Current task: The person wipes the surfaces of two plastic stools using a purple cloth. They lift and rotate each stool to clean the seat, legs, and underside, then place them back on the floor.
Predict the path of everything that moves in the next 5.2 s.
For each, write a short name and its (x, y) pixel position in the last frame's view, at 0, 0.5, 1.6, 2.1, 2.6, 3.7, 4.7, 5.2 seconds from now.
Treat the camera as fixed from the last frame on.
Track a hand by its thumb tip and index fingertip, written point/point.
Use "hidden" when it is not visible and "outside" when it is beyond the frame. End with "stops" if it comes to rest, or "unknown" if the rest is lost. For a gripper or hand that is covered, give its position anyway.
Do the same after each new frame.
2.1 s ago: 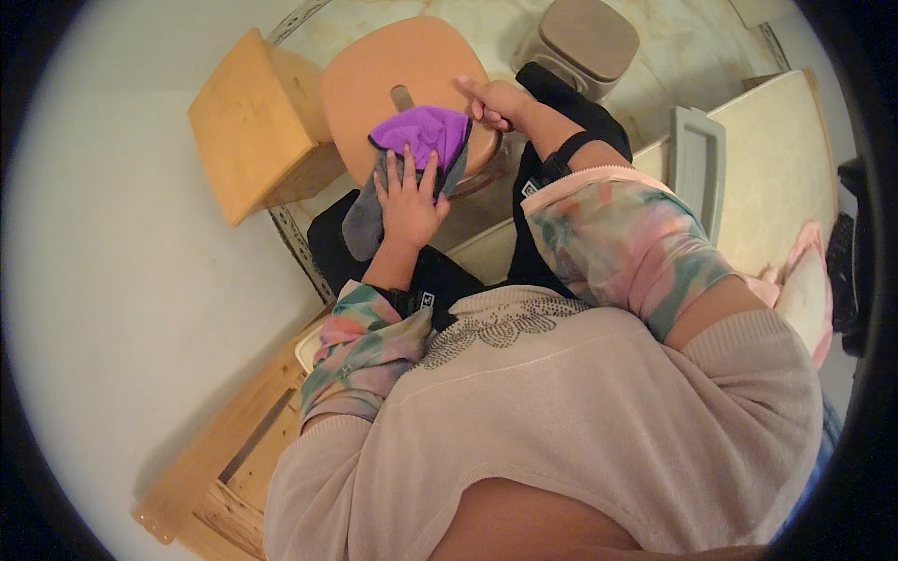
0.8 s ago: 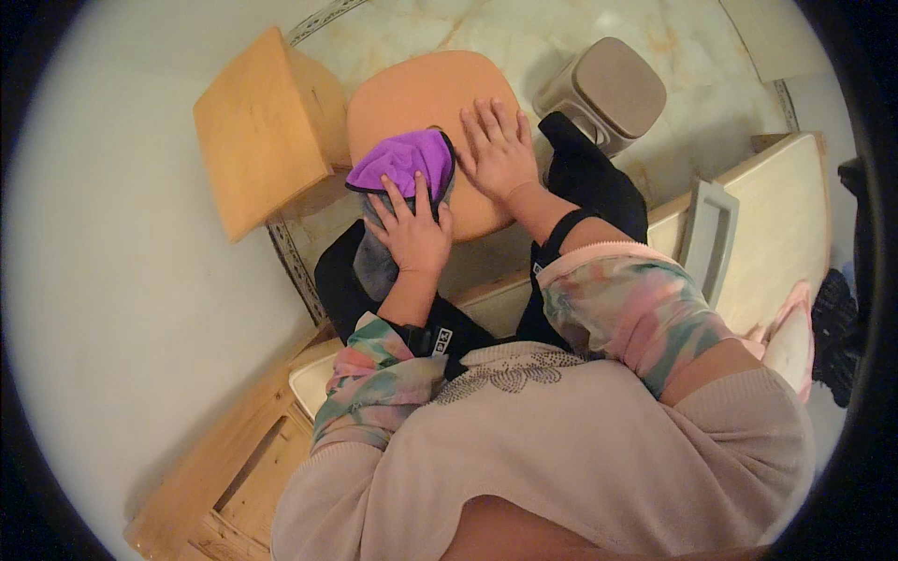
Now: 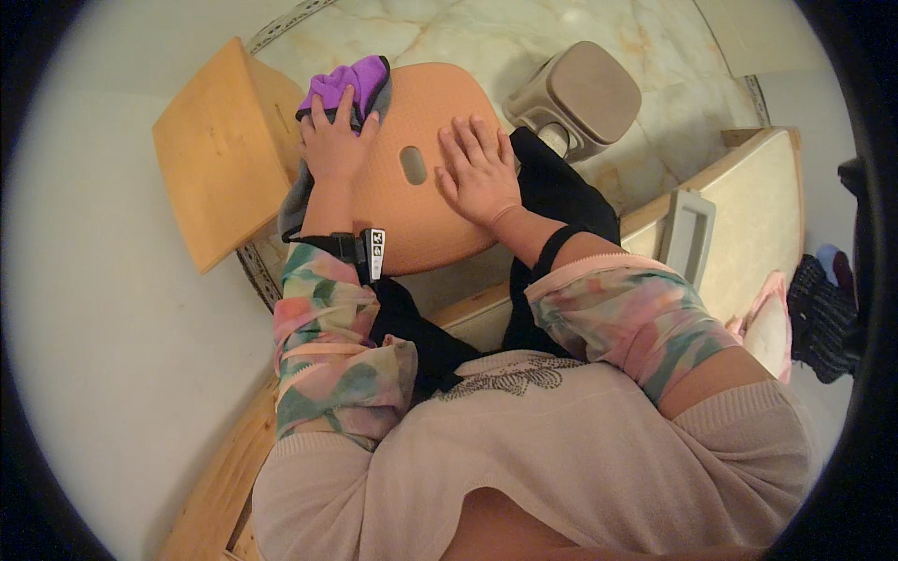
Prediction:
purple and grey cloth: (344, 101) (326, 125) (386, 245) (340, 186) (423, 189) (452, 151) (471, 182) (446, 156)
left hand: (374, 117)/(349, 87) (347, 136)/(313, 127) (378, 237)/(398, 234) (360, 206)/(353, 195) (473, 228)/(459, 211) (383, 193)/(358, 171) (386, 193)/(356, 172) unknown

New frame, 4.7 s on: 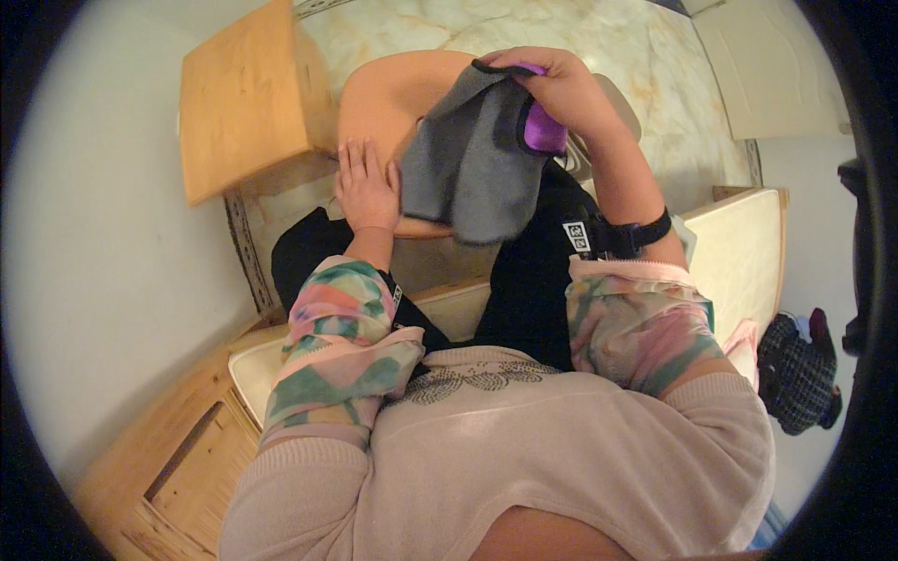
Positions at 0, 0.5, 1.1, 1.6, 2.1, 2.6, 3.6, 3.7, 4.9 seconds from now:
orange plastic stool: (418, 143) (418, 143) (418, 143) (418, 143) (418, 143) (427, 139) (502, 196) (491, 220) (275, 378)
purple and grey cloth: (480, 151) (459, 131) (430, 135) (384, 103) (459, 191) (514, 137) (621, 250) (616, 248) (450, 250)
right hand: (505, 80)/(482, 66) (464, 211)/(445, 175) (434, 167)/(442, 127) (392, 122)/(394, 86) (470, 229)/(472, 185) (523, 124)/(504, 132) (635, 176)/(603, 134) (629, 173)/(595, 132) (465, 279)/(433, 202)

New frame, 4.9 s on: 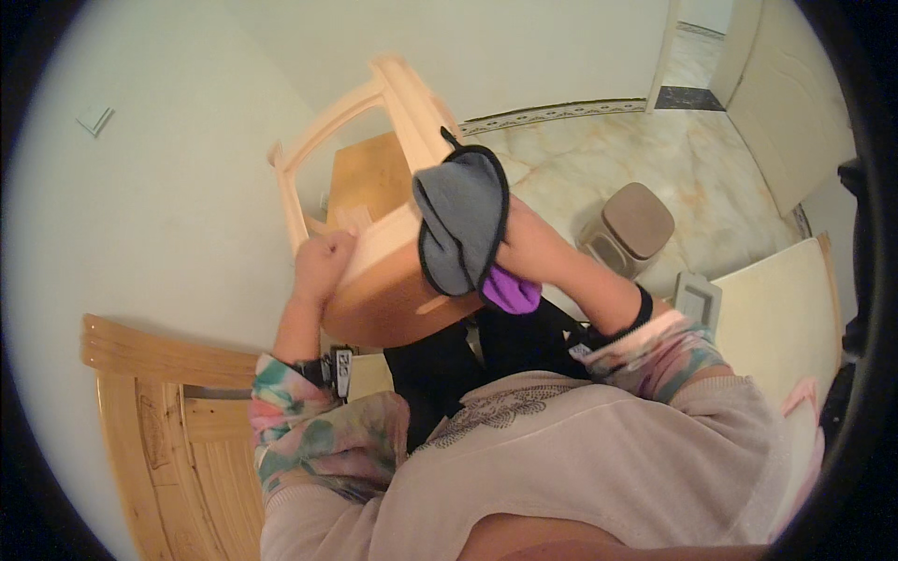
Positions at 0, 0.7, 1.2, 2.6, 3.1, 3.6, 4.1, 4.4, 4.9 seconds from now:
orange plastic stool: (393, 217) (370, 220) (356, 199) (389, 222) (384, 209) (379, 208) (375, 209) (373, 211) (366, 210)
purple and grey cloth: (469, 224) (436, 177) (419, 112) (434, 244) (427, 249) (460, 236) (418, 245) (378, 180) (389, 111)
left hand: (355, 233)/(348, 253) (361, 236)/(355, 239) (414, 282)/(382, 232) (308, 266)/(325, 260) (318, 244)/(336, 247) (351, 250)/(355, 277) (356, 247)/(363, 267) (362, 246)/(367, 264) (365, 246)/(371, 266)
right hand: (474, 236)/(463, 205) (434, 175)/(428, 158) (397, 109)/(392, 99) (455, 267)/(438, 232) (443, 264)/(436, 224) (460, 245)/(460, 215) (425, 255)/(409, 218) (389, 179)/(371, 160) (387, 106)/(388, 97)

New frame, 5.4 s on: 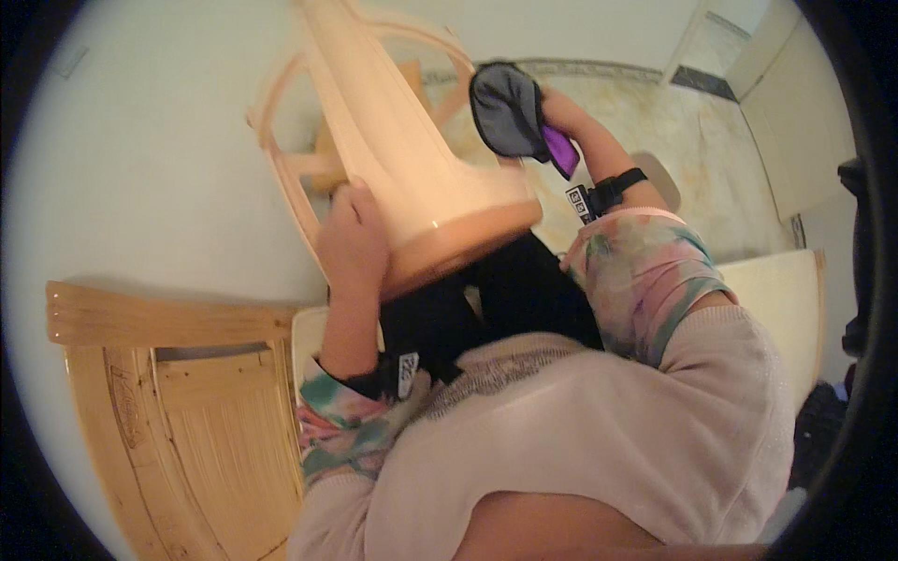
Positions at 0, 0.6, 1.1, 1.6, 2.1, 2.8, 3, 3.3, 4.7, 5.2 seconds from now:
orange plastic stool: (400, 154) (402, 147) (406, 168) (394, 165) (397, 160) (386, 160) (386, 153) (378, 151) (396, 157) (391, 171)
purple and grey cloth: (516, 118) (434, 215) (530, 202) (509, 208) (437, 218) (519, 194) (489, 186) (485, 209) (543, 162) (492, 166)
left hand: (358, 182)/(363, 204) (340, 188)/(356, 199) (341, 181)/(346, 191) (339, 177)/(340, 191) (339, 177)/(346, 188) (335, 213)/(346, 231) (346, 178)/(353, 198) (376, 155)/(375, 176) (282, 211)/(313, 201) (282, 215)/(310, 206)
right hand: (520, 105)/(515, 105) (442, 266)/(415, 238) (527, 196)/(524, 183) (508, 233)/(511, 189) (448, 275)/(423, 253) (521, 221)/(520, 179) (502, 243)/(484, 200) (506, 241)/(483, 203) (513, 141)/(514, 121) (495, 182)/(499, 139)

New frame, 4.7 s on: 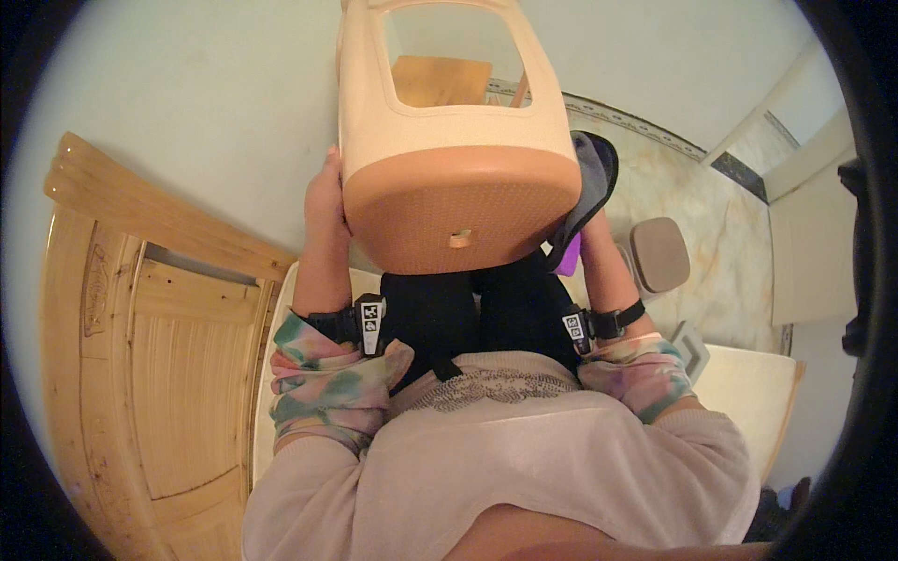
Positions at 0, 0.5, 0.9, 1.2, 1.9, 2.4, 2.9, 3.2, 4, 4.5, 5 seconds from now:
orange plastic stool: (456, 140) (454, 148) (444, 129) (455, 125) (470, 119) (468, 121) (463, 157) (474, 161) (530, 183) (574, 203) (583, 204)
purple and grey cloth: (585, 194) (552, 176) (453, 163) (416, 174) (441, 192) (435, 183) (395, 247) (403, 258) (414, 248) (496, 272) (497, 221)
left hand: (331, 150)/(362, 153) (329, 155)/(356, 157) (323, 163)/(345, 162) (361, 175)/(362, 166) (463, 185)/(427, 102) (389, 152)/(381, 132) (366, 226)/(373, 213) (380, 235)/(399, 221) (424, 241)/(415, 221) (497, 307)/(489, 257) (495, 224)/(476, 168)
right hand: (565, 165)/(570, 148) (550, 191)/(566, 154) (420, 203)/(401, 168) (379, 199)/(367, 150) (458, 146)/(461, 71) (471, 102)/(488, 130) (460, 123)/(495, 148) (461, 156)/(499, 179) (524, 236)/(517, 241) (557, 260)/(535, 252) (521, 294)/(507, 275)

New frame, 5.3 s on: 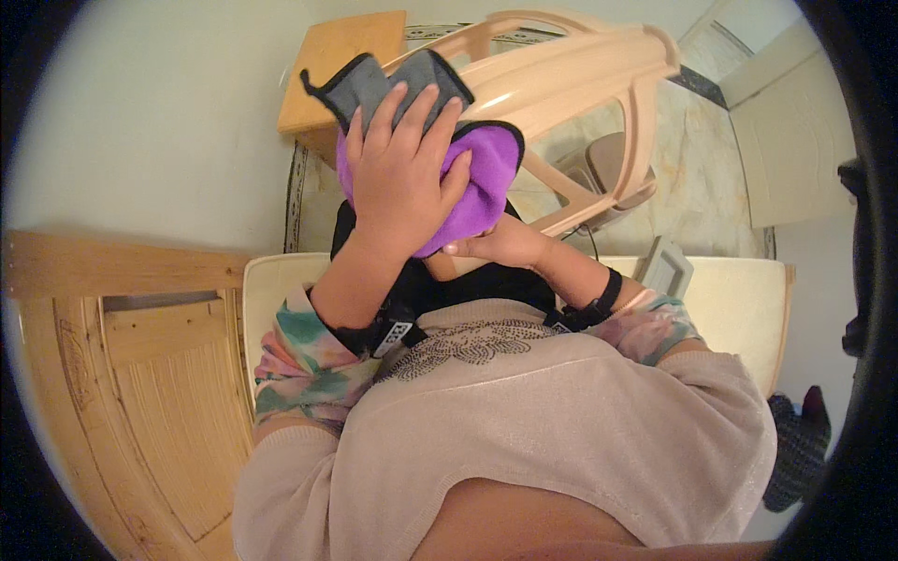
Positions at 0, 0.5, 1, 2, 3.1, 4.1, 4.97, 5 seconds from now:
orange plastic stool: (519, 133) (518, 132) (524, 126) (523, 124) (518, 104) (502, 133) (494, 134) (493, 135)
purple and grey cloth: (428, 151) (433, 167) (458, 133) (428, 132) (461, 165) (585, 118) (619, 192) (622, 185)
left hand: (457, 158)/(452, 103) (452, 197)/(482, 139) (474, 101)/(431, 48) (410, 84)/(410, 66) (389, 130)/(396, 111) (389, 121)/(380, 123) (363, 127)/(362, 132) (363, 128)/(362, 133)
right hand: (448, 251)/(434, 223) (436, 270)/(414, 231) (431, 275)/(419, 256) (458, 117)/(456, 77) (445, 169)/(465, 88) (612, 145)/(629, 127) (612, 186)/(628, 173) (619, 182)/(637, 169)

